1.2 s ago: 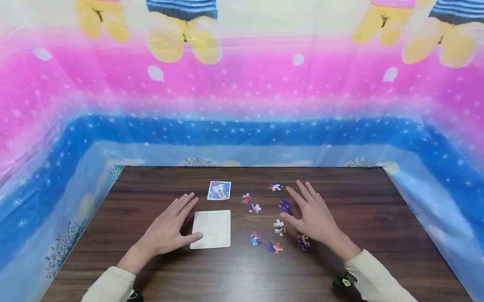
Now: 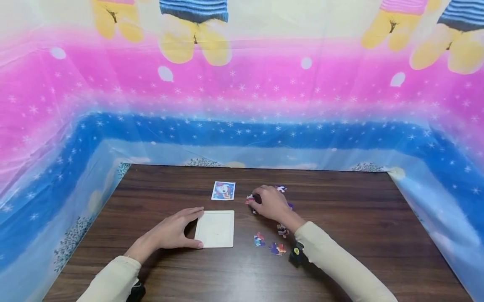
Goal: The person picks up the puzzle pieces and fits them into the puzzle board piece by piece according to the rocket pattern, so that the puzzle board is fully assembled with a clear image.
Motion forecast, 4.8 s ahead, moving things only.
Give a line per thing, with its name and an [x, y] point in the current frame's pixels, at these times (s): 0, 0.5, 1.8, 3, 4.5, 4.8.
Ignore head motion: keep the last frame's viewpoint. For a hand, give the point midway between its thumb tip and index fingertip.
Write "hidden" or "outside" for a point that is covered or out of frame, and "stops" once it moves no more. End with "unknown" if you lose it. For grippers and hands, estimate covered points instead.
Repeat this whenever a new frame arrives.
red and pink puzzle piece: [250, 200] [248, 200] [249, 202] [218, 210] [207, 218] [206, 218]
right hand: [246, 195] [245, 195] [245, 199] [217, 208] [211, 211] [222, 207]

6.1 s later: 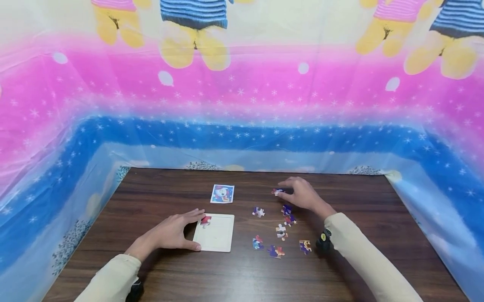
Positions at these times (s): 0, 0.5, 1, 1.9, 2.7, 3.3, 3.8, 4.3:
white, navy and red puzzle piece: [278, 192] [279, 192] [278, 192] [269, 191] [233, 206] [218, 217] stops
right hand: [272, 187] [274, 188] [273, 190] [265, 189] [231, 204] [217, 214] [215, 217] [214, 218]

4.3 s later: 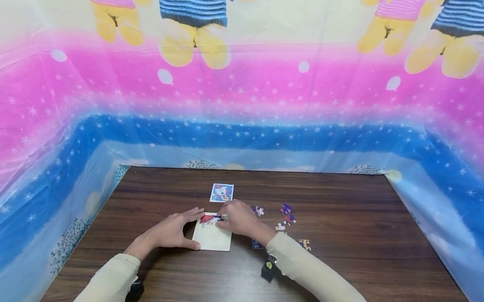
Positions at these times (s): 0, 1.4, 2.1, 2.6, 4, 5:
dark purple puzzle piece: [287, 208] [287, 208] [287, 208] [286, 209] [282, 207] [244, 213]
right hand: [214, 217] [241, 205] [277, 200] [281, 204] [277, 204] [241, 209]

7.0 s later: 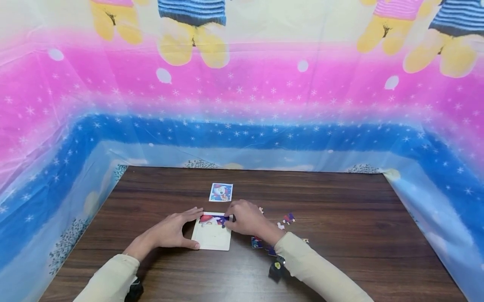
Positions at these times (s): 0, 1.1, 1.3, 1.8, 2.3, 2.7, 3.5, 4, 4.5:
white puzzle piece with purple edge: [261, 210] [257, 210] [257, 210] [257, 210] [257, 210] [256, 210] [227, 217] [209, 224] [203, 226]
right hand: [222, 217] [252, 207] [253, 207] [253, 209] [253, 209] [252, 208] [225, 215] [208, 222] [202, 225]

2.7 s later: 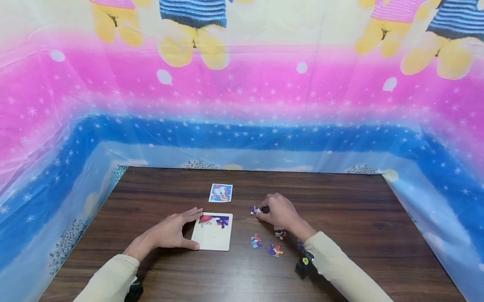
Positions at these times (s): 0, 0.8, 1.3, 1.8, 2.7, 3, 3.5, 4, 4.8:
white puzzle piece with purple edge: [256, 211] [227, 218] [209, 224] [203, 227] stops
right hand: [252, 209] [224, 216] [208, 222] [202, 225] [203, 227] [202, 224] [219, 213] [246, 210] [273, 218]

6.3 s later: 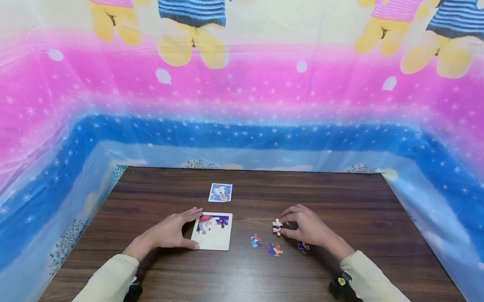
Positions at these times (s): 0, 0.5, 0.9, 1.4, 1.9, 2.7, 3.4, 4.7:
white and orange puzzle piece: [278, 226] [259, 220] [240, 221] [224, 224] [214, 228] stops
right hand: [274, 224] [256, 218] [238, 219] [222, 221] [213, 224] [211, 226] [211, 225] [263, 209]

